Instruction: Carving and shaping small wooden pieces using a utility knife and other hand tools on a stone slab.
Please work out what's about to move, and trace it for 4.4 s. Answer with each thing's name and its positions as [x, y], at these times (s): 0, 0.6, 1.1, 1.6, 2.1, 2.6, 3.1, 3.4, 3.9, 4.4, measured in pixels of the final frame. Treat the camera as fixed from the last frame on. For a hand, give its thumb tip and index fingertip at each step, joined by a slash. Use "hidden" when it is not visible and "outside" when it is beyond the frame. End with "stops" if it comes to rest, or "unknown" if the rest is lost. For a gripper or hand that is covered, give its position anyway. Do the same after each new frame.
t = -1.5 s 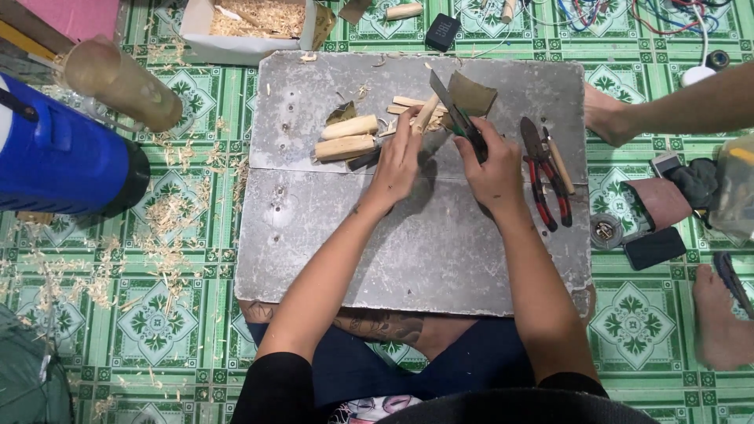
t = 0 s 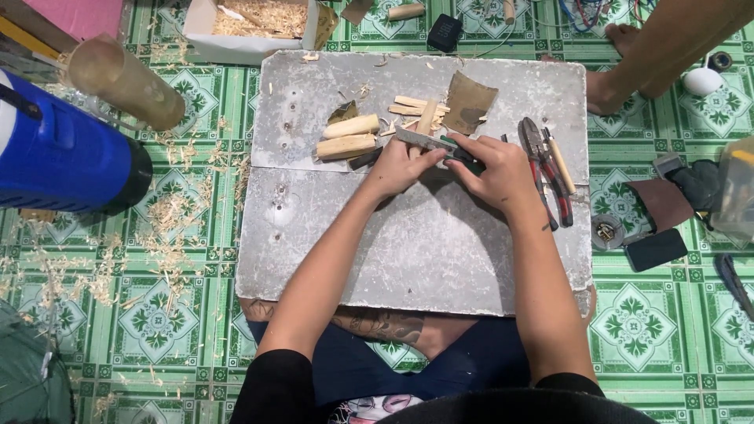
green and black utility knife: [441, 147] [441, 140] [441, 131] [439, 139] [441, 132] [441, 122] [437, 140] [438, 140] [446, 117] [442, 141]
left hand: [444, 153]/[437, 140] [447, 146]/[423, 163] [448, 139]/[420, 157] [441, 141]/[442, 128] [441, 138]/[421, 147] [445, 126]/[417, 151] [441, 144]/[421, 150] [449, 146]/[424, 154] [442, 128]/[418, 155] [444, 145]/[423, 156]
right hand: [453, 163]/[450, 137] [452, 158]/[450, 134] [451, 153]/[453, 128] [451, 159]/[451, 135] [451, 154]/[452, 127] [448, 146]/[454, 119] [446, 160]/[447, 135] [449, 158]/[450, 132] [450, 140]/[458, 112] [455, 158]/[454, 133]

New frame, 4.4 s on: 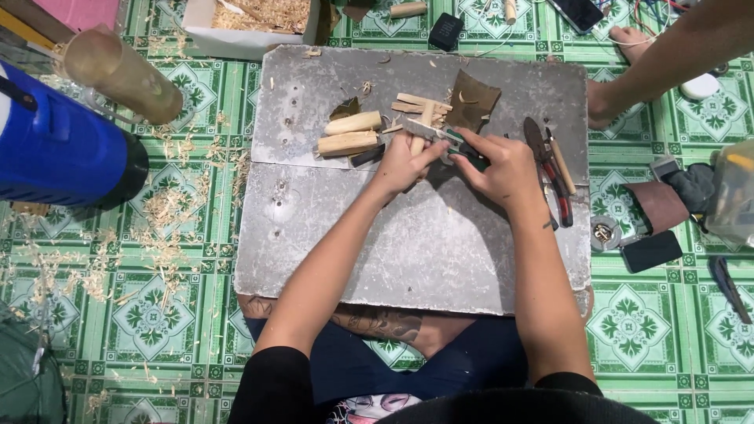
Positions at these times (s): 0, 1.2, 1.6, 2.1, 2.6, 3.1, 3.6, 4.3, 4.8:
green and black utility knife: [444, 139] [447, 133] [442, 123] [438, 139] [444, 142] [444, 132] [445, 139] [444, 132] [452, 117]
left hand: [446, 142]/[425, 153] [438, 130]/[429, 138] [441, 123]/[426, 140] [441, 147]/[419, 153] [442, 150]/[440, 131] [446, 138]/[424, 155] [454, 143]/[429, 162] [449, 139]/[424, 155] [445, 131]/[425, 152]
right hand: [457, 156]/[456, 131] [456, 152]/[457, 130] [450, 147]/[458, 123] [449, 157]/[451, 131] [454, 161]/[453, 136] [457, 153]/[457, 126] [457, 156]/[454, 131] [456, 154]/[458, 130] [454, 138]/[464, 109]

